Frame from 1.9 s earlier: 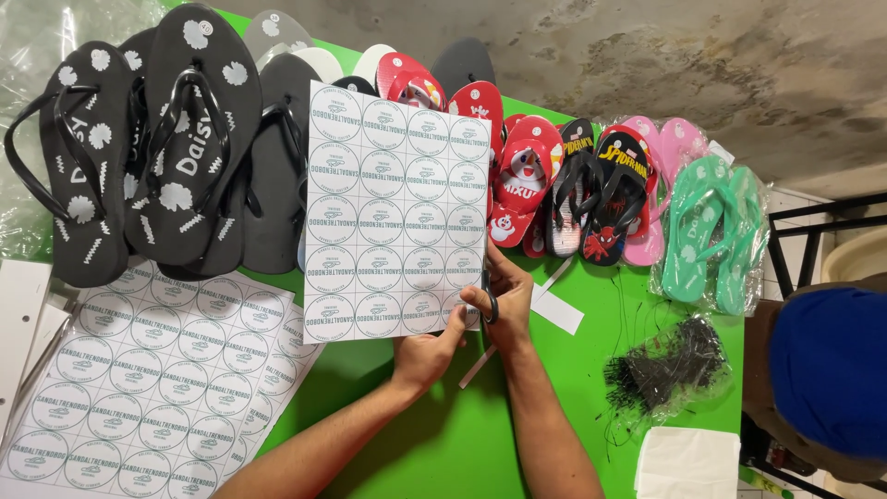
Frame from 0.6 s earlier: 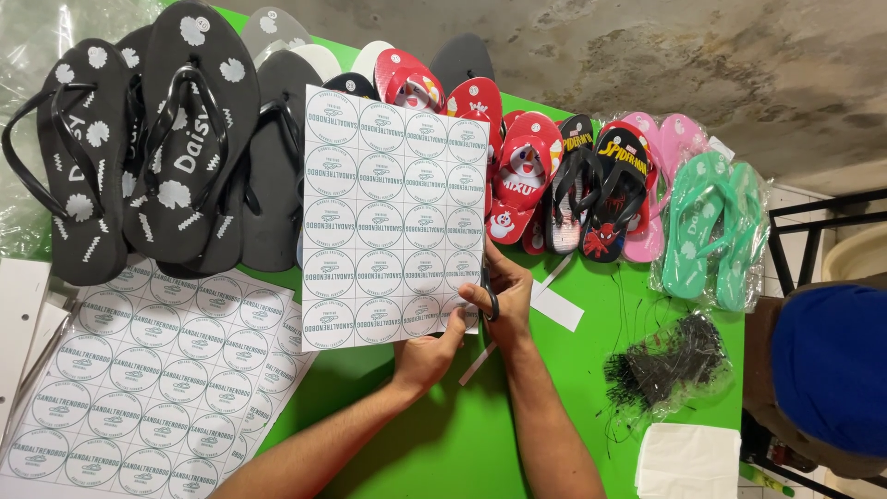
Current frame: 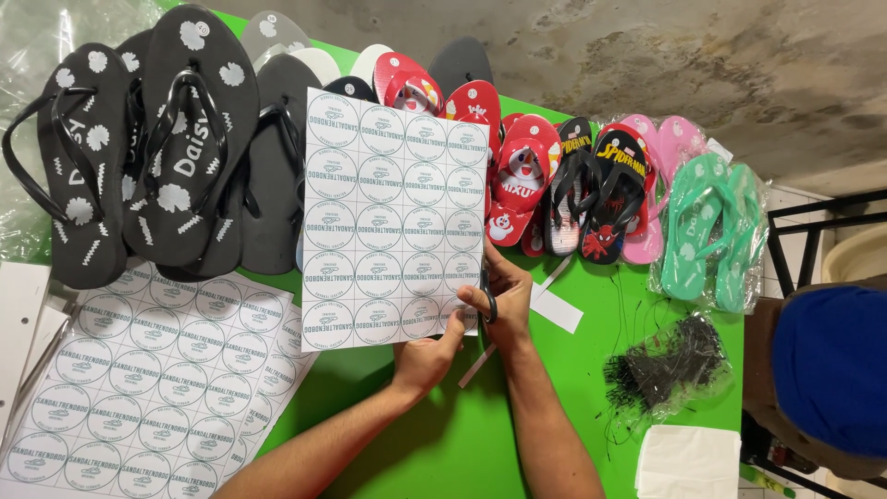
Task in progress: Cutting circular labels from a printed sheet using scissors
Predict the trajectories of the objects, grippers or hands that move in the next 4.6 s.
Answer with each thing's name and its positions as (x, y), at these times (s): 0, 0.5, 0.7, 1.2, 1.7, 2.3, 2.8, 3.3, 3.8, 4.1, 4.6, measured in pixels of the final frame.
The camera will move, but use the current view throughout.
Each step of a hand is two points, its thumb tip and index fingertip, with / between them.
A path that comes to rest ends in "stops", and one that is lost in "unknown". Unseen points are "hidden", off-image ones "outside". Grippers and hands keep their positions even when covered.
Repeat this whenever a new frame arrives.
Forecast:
left hand: (468, 313)/(464, 329) (475, 305)/(471, 330) (476, 312)/(468, 334) (476, 306)/(474, 338) (473, 310)/(470, 331) (474, 310)/(471, 340) (468, 313)/(468, 346) (464, 326)/(463, 361) (464, 326)/(462, 359) (466, 327)/(464, 363) (467, 326)/(465, 315)

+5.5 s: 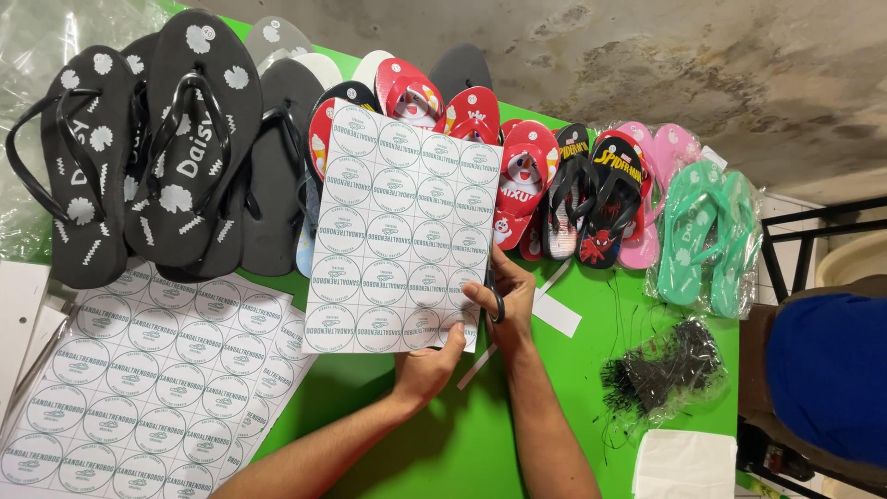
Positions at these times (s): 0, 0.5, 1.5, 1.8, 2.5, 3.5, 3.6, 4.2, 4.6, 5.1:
left hand: (459, 325)/(454, 300) (466, 330)/(447, 298) (472, 333)/(455, 305) (468, 330)/(467, 306) (467, 332)/(466, 311) stops

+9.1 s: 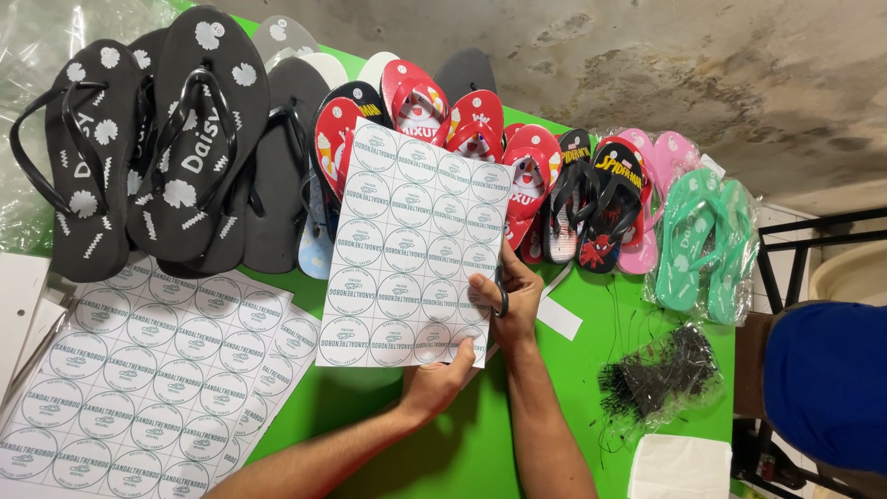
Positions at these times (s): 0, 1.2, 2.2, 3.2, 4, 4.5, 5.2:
printed sheet of circular labels: (419, 251) (420, 255) (437, 257) (410, 383) (397, 405) (395, 409) (385, 419)
black-handled scissors: (499, 281) (500, 281) (516, 288) (474, 330) (449, 338) (447, 346) (443, 347)
left hand: (470, 342)/(473, 321) (472, 343)/(471, 318) (458, 342)/(460, 316) (368, 255)/(398, 297) (387, 329)/(368, 329) (395, 330)/(367, 337) (397, 334)/(363, 340)
right hand: (472, 277)/(493, 231) (472, 276)/(495, 230) (496, 286)/(500, 229) (473, 371)/(434, 305) (440, 376)/(415, 317) (432, 384)/(409, 320) (434, 389)/(408, 324)

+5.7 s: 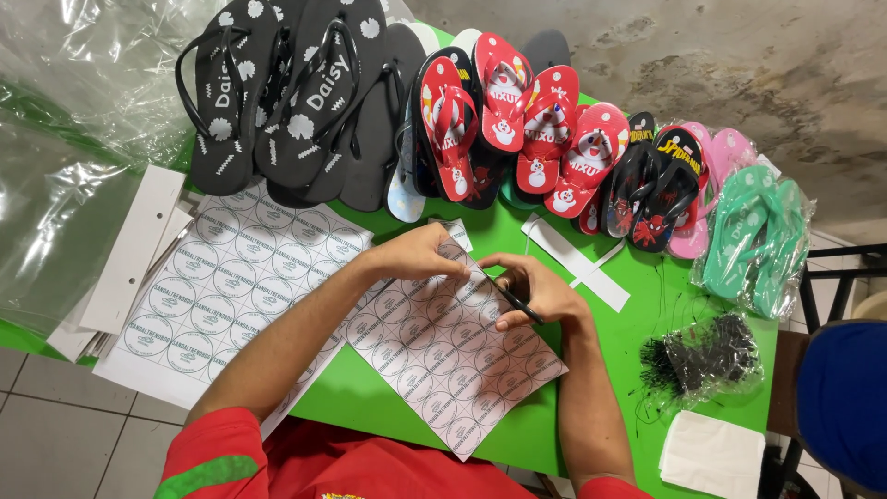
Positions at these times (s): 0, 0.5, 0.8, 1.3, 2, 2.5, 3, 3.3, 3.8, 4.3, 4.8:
right hand: (495, 330)/(471, 268) (494, 329)/(468, 267) (495, 326)/(470, 257) (494, 326)/(470, 256) (490, 328)/(466, 255) stops

